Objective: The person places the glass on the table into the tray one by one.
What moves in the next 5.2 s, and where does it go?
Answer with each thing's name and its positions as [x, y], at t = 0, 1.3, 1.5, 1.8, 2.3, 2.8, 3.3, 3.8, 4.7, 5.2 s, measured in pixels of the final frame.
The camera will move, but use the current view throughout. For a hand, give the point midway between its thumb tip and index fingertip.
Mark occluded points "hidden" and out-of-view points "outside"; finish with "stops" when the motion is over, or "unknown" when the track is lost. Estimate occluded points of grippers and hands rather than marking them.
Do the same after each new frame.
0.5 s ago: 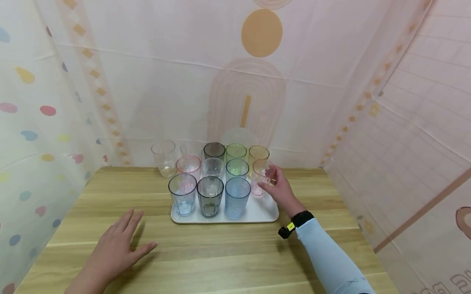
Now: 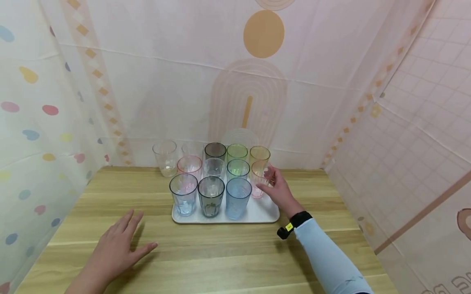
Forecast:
clear colorless glass: [166, 158] [166, 158] [166, 158] [166, 158] [166, 158] [166, 159] [163, 161] [144, 190] [213, 231] [233, 233]
left hand: [141, 227] [142, 225] [140, 226] [138, 216] [142, 158] [151, 150] [149, 152] [129, 180] [197, 225] [217, 228]
right hand: [252, 174] [268, 220] [271, 222] [275, 224] [276, 225] [279, 226] [279, 225] [277, 224] [238, 226] [224, 231]

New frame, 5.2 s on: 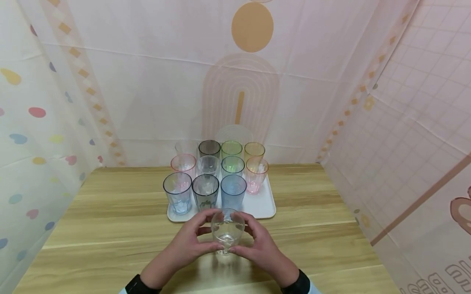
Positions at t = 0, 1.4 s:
clear colorless glass: [227, 231] [258, 218]
left hand: [212, 226] [131, 223]
right hand: [220, 230] [249, 213]

